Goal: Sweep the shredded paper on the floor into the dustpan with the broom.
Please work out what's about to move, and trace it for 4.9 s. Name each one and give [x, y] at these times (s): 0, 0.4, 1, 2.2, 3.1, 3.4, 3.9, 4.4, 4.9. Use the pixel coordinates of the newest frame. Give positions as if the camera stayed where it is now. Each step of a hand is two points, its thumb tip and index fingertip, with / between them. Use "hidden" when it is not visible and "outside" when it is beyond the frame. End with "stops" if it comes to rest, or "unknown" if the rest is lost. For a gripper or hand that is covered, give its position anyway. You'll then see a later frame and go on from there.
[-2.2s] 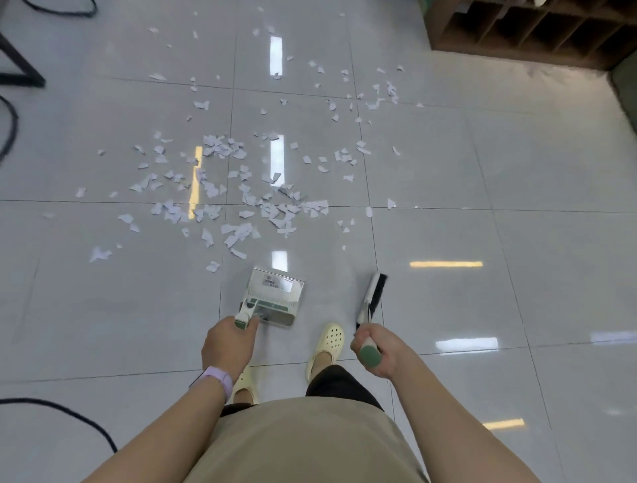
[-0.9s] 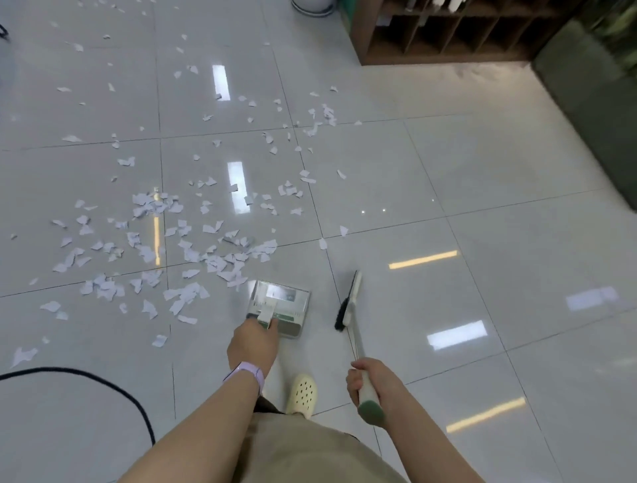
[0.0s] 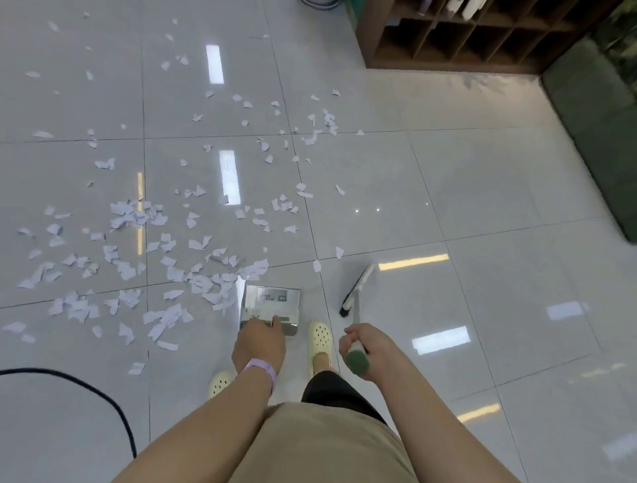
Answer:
long-handled broom with green and white grip: [356, 311] [344, 227] [324, 227] [244, 273] [104, 358] [17, 452] [82, 272] [38, 170] outside
white and green long-handled dustpan: [270, 308] [295, 283] [270, 289] [221, 450] [127, 430] outside [29, 471] outside outside
shredded white paper scraps: [174, 249] [174, 249] [174, 249] [164, 240] [135, 212] [135, 212] [107, 203] [84, 110] [5, 66]
left hand: [273, 315]/[269, 335] [282, 306]/[282, 329] [225, 322]/[236, 344] [229, 473]/[250, 472] [145, 458]/[172, 458] outside outside outside/[22, 411] outside
right hand: [344, 336]/[346, 332] [328, 260]/[334, 248] [350, 269]/[359, 257] [292, 266]/[288, 266] [147, 336]/[160, 338] [74, 408]/[87, 411] [112, 281]/[111, 282] [77, 206]/[80, 208] outside

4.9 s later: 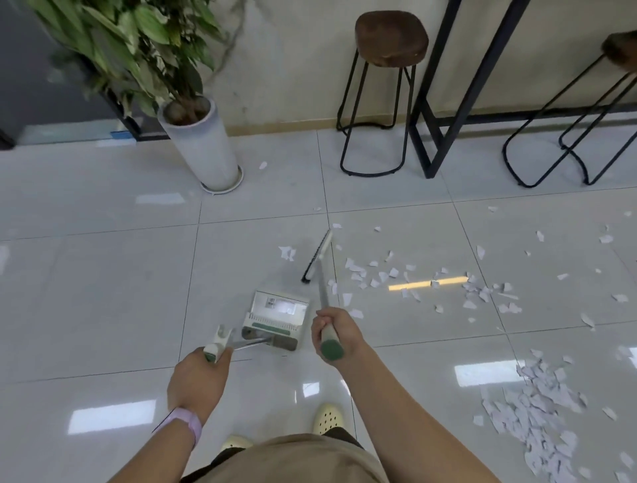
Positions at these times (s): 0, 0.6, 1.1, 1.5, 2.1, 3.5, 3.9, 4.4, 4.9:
long-handled broom with green and white grip: [322, 286] [390, 298] [343, 249] [212, 204] [312, 214] [251, 86] [221, 75] [228, 111] [254, 109]
white and green long-handled dustpan: [272, 321] [254, 301] [239, 270] [185, 260] [221, 235] [216, 126] [206, 124] stops
shredded white paper scraps: [523, 393] [494, 363] [515, 308] stops
left hand: [227, 346]/[220, 367] [227, 316]/[223, 334] [206, 282]/[200, 298] [174, 277]/[169, 295] [219, 253]/[216, 269] [209, 134]/[205, 145] [201, 123]/[200, 134] [192, 114]/[188, 124] [186, 110]/[182, 119]
right hand: [316, 318]/[324, 317] [384, 319]/[389, 316] [308, 260]/[311, 263] [214, 234]/[216, 231] [315, 236]/[321, 231] [251, 112]/[258, 109] [221, 80]/[232, 93] [232, 122]/[236, 128] [255, 114]/[261, 123]

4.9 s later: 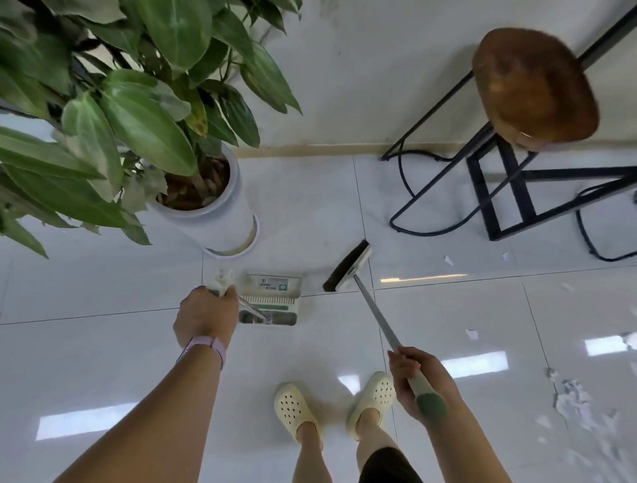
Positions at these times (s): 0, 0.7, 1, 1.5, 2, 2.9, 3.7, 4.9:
long-handled broom with green and white grip: [375, 311] [484, 340] [489, 323] [616, 325] outside outside outside outside
white and green long-handled dustpan: [266, 300] [294, 317] [355, 320] [524, 317] [614, 305] [576, 280] outside outside
left hand: [231, 284]/[223, 302] [271, 316]/[263, 336] [356, 317]/[346, 333] [506, 308]/[495, 322] [588, 277]/[576, 290] [579, 256]/[573, 263] outside outside
right hand: [393, 348]/[395, 352] [470, 368]/[474, 375] [505, 356]/[508, 361] [628, 359]/[634, 361] outside outside outside outside

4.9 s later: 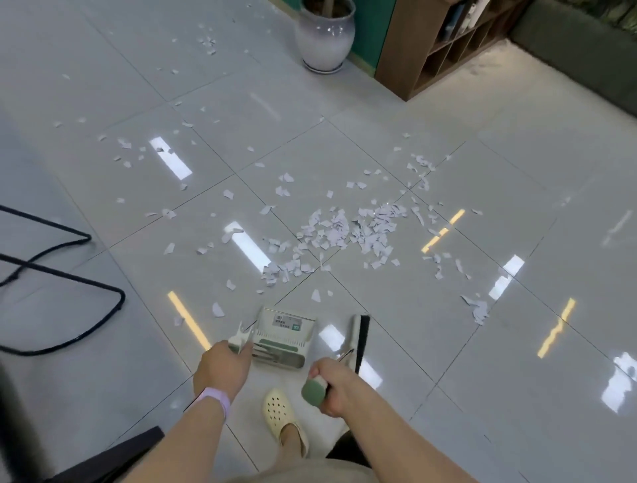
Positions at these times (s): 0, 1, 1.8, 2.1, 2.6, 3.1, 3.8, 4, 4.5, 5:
long-handled broom with green and white grip: [348, 353] [475, 298] [555, 306] [464, 260] [417, 215] [382, 248] [287, 149] [322, 123] [445, 144] [415, 160]
white and green long-handled dustpan: [280, 337] [351, 298] [461, 282] [423, 269] [347, 237] [299, 231] [240, 221] [273, 198] [370, 153] [352, 148]
shredded white paper scraps: [343, 234] [343, 234] [343, 234] [431, 204] [306, 203] [306, 203] [281, 166] [284, 135] stops
left hand: [249, 338]/[243, 360] [337, 301]/[330, 320] [439, 281]/[427, 299] [404, 268]/[397, 289] [342, 244]/[338, 258] [279, 229]/[275, 242] [233, 223]/[233, 240] [268, 196]/[267, 210] [357, 143]/[351, 155] [344, 138]/[334, 147]
right hand: [312, 386]/[315, 380] [449, 329]/[449, 326] [539, 331]/[540, 327] [464, 295]/[463, 291] [429, 253]/[433, 252] [352, 244]/[355, 240] [290, 167]/[299, 166] [340, 142]/[342, 144] [429, 172]/[428, 173] [400, 180]/[403, 174]

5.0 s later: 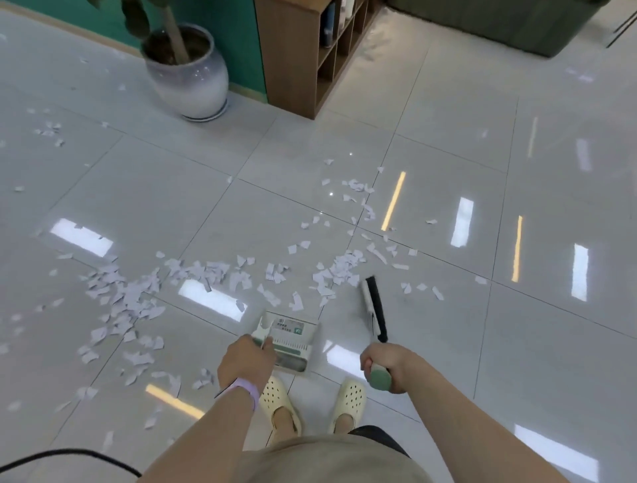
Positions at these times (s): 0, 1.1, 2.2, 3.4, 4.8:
long-handled broom with green and white grip: [375, 329] [370, 288] [414, 299] [590, 289] [479, 216]
white and green long-handled dustpan: [285, 341] [217, 301] [360, 304] [465, 266] [453, 232]
left hand: [267, 334]/[260, 352] [217, 300]/[220, 325] [344, 315]/[342, 334] [440, 270]/[433, 284] [441, 256]/[445, 271]
right hand: [368, 371]/[369, 365] [388, 370]/[387, 361] [411, 349]/[410, 346] [551, 317]/[570, 316] [481, 264]/[477, 262]

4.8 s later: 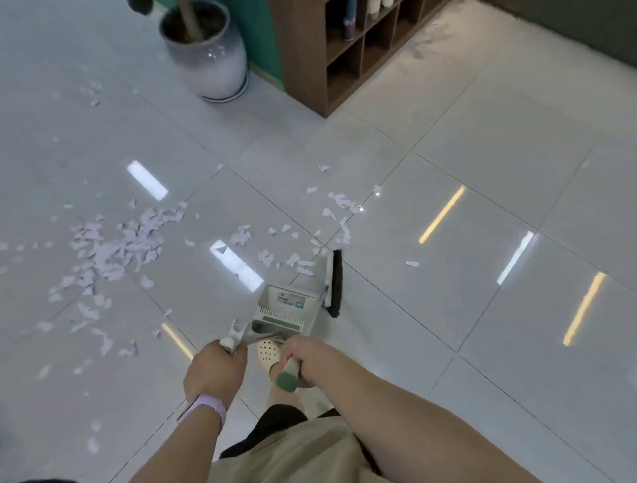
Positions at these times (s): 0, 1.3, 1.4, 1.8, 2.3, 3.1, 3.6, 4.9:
long-handled broom with green and white grip: [320, 304] [445, 274] [412, 265] [273, 228] [278, 147] [384, 135] [285, 119] [251, 112]
white and green long-handled dustpan: [282, 314] [327, 279] [306, 272] [221, 256] [218, 209] [320, 169] [275, 183] [216, 146]
shredded white paper scraps: [119, 254] [119, 254] [119, 254] [72, 207] [121, 243] [121, 243] [147, 148] [85, 131]
left hand: [239, 341]/[235, 361] [300, 290]/[295, 306] [282, 284]/[278, 298] [197, 266]/[197, 281] [219, 227]/[218, 245] [302, 179]/[300, 196] [271, 196]/[276, 211] [193, 153]/[192, 166]
right hand: [281, 367]/[280, 361] [440, 312]/[444, 306] [410, 302]/[411, 295] [289, 263]/[287, 262] [320, 185]/[318, 182] [393, 166]/[389, 166] [317, 128]/[323, 117] [268, 138]/[263, 135]

